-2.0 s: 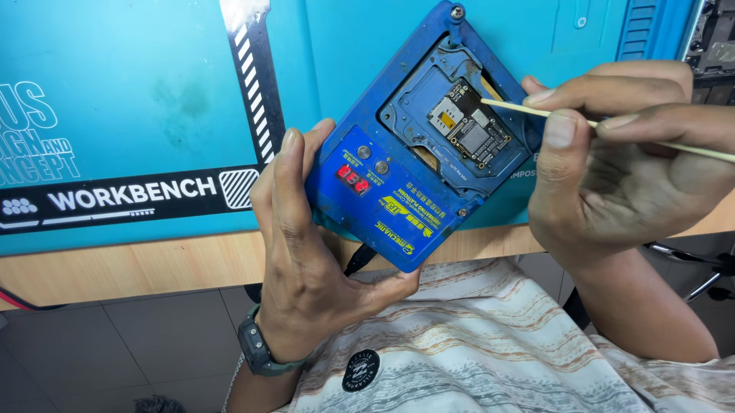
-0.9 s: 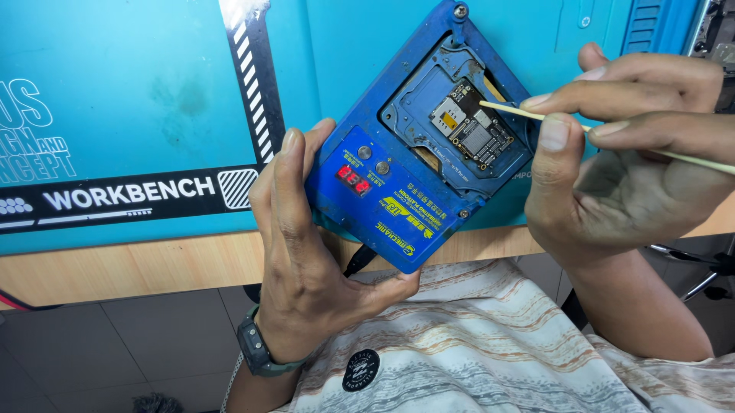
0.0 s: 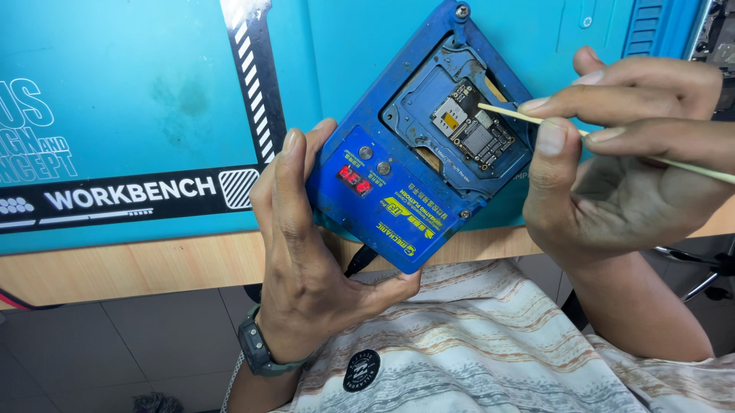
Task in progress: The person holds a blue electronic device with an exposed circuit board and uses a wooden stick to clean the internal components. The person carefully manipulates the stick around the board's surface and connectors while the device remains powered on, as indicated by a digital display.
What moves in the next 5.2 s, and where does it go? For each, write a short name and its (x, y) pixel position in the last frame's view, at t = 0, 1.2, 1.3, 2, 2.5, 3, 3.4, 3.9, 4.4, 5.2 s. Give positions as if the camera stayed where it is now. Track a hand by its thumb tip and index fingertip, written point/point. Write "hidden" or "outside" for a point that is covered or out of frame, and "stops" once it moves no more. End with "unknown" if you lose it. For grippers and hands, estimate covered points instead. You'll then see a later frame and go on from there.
blue heating platform with circuit board: (424, 140) (424, 140) (423, 141) (423, 140) (423, 140) (425, 136) (428, 114) (433, 99) (440, 96) (433, 101)
thin wooden stick: (606, 139) (601, 150) (600, 150) (598, 149) (599, 149) (616, 74) (603, 33) (575, 12) (591, 32) (590, 32)
left hand: (433, 259)/(296, 154) (432, 254)/(294, 155) (432, 256)/(296, 155) (432, 254)/(294, 154) (432, 255)/(294, 153) (427, 230)/(328, 142) (402, 217)/(331, 73) (409, 223)/(298, 64) (410, 219)/(293, 58) (407, 224)/(300, 83)
right hand: (554, 112)/(591, 116) (544, 119)/(574, 131) (541, 118)/(560, 122) (539, 119)/(564, 126) (540, 114)/(570, 125) (603, 61)/(631, 74) (576, 30)/(611, 13) (546, 13)/outside (555, 44)/(525, 56) (548, 55)/(530, 48)

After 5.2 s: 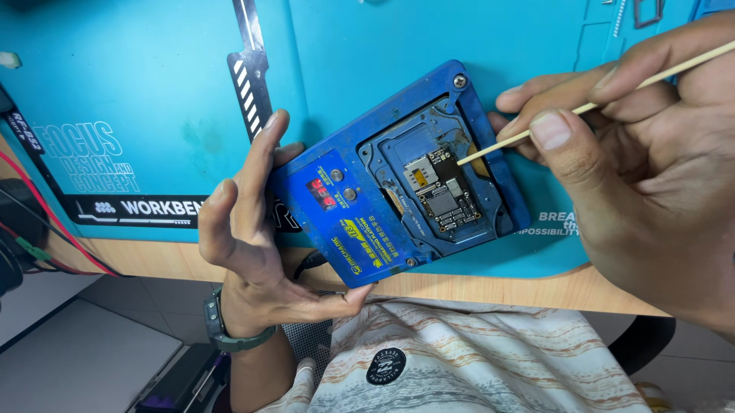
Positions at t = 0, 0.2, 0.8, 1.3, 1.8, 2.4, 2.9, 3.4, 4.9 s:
thin wooden stick: (597, 103) (594, 104) (594, 104) (596, 114) (592, 128) (593, 130) (591, 130) (591, 130) (591, 115)
right hand: (539, 127)/(531, 109) (538, 125)/(524, 115) (540, 123)/(520, 121) (544, 124)/(529, 134) (543, 136)/(545, 127) (543, 134)/(527, 146) (540, 136)/(542, 136) (540, 134)/(532, 145) (550, 118)/(527, 121)

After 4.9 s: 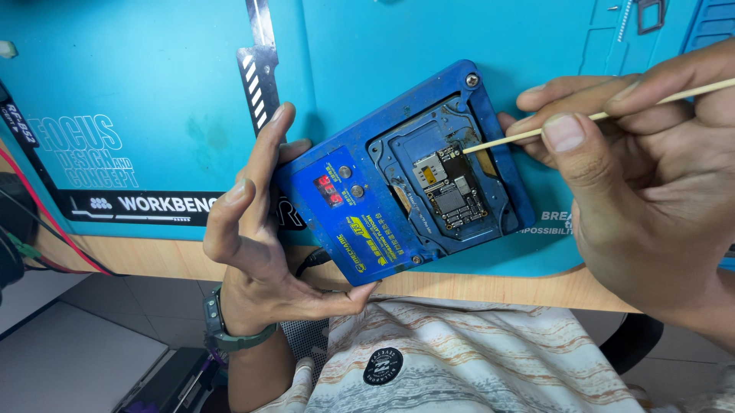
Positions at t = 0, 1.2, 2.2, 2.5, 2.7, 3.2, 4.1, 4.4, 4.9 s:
blue heating platform with circuit board: (405, 173) (405, 173) (403, 174) (401, 176) (399, 182) (403, 187) stops
thin wooden stick: (599, 116) (599, 115) (605, 123) (614, 154) (620, 140) (640, 204) (633, 207) stops
left hand: (381, 275)/(254, 191) (383, 275)/(264, 192) (380, 277)/(259, 196) (381, 273)/(265, 195) (380, 279)/(268, 199) (384, 290)/(270, 208) stops
right hand: (560, 118)/(535, 121) (560, 111)/(528, 125) (565, 122)/(549, 130) (584, 148)/(558, 159) (579, 148)/(561, 140) (595, 200)/(639, 197) (588, 199)/(637, 202) (590, 200)/(634, 204) (586, 194)/(632, 202)

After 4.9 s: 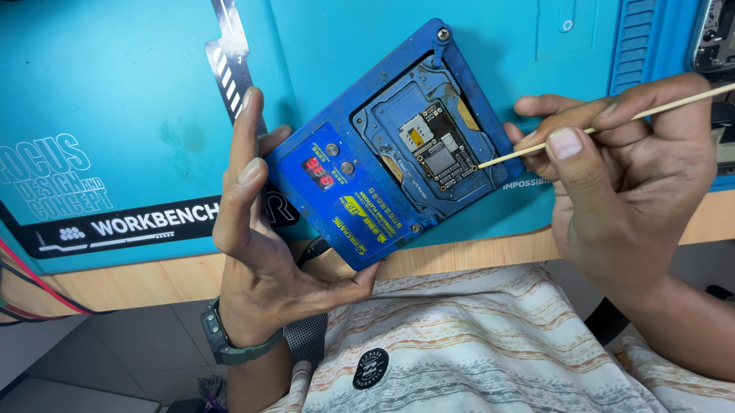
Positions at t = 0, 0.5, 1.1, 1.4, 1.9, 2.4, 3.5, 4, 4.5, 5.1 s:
thin wooden stick: (606, 125) (606, 126) (605, 125) (605, 126) (607, 123) (598, 108) (596, 106) (600, 102) (597, 55) (588, 60)
right hand: (566, 125)/(608, 123) (567, 127)/(609, 122) (564, 127)/(606, 122) (564, 128)/(607, 124) (574, 121)/(619, 115) (560, 105)/(598, 103) (562, 104)/(598, 100) (560, 101)/(594, 92) (541, 62)/(604, 29) (532, 64)/(597, 40)

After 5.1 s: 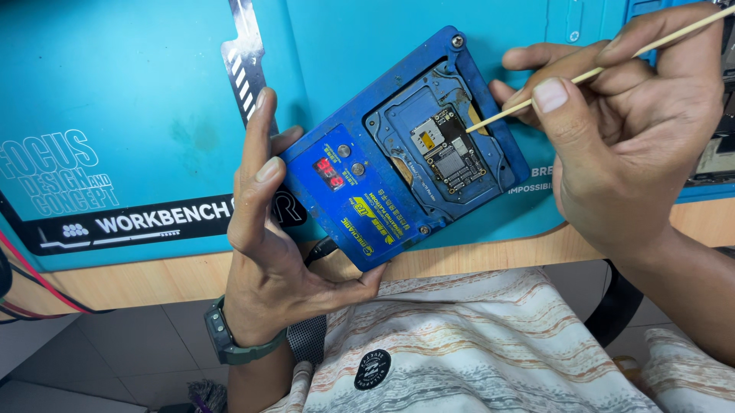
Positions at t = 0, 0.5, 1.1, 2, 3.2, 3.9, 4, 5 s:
thin wooden stick: (601, 70) (601, 70) (598, 70) (597, 69) (582, 144) stops
right hand: (546, 73)/(610, 51) (544, 74)/(612, 55) (548, 73)/(609, 56) (547, 71)/(608, 54) (531, 135)/(583, 132) (529, 136)/(576, 128) (531, 134)/(579, 126) (530, 134)/(587, 125)

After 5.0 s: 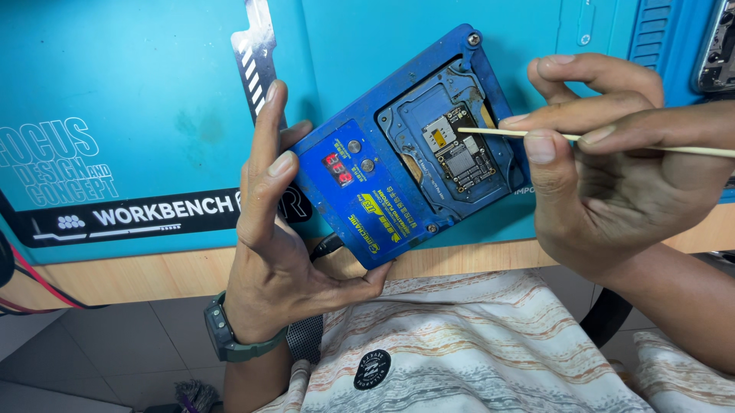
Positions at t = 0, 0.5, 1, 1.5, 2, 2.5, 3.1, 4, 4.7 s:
thin wooden stick: (597, 140) (597, 139) (601, 137) (602, 134) (607, 139) (608, 144) (610, 153) (617, 182) (612, 187)
right hand: (546, 134)/(604, 126) (548, 130)/(601, 123) (555, 126)/(601, 125) (553, 122)/(597, 120) (568, 127)/(622, 122) (566, 129)/(620, 128) (569, 140)/(625, 140) (592, 158)/(645, 173) (579, 158)/(624, 164)

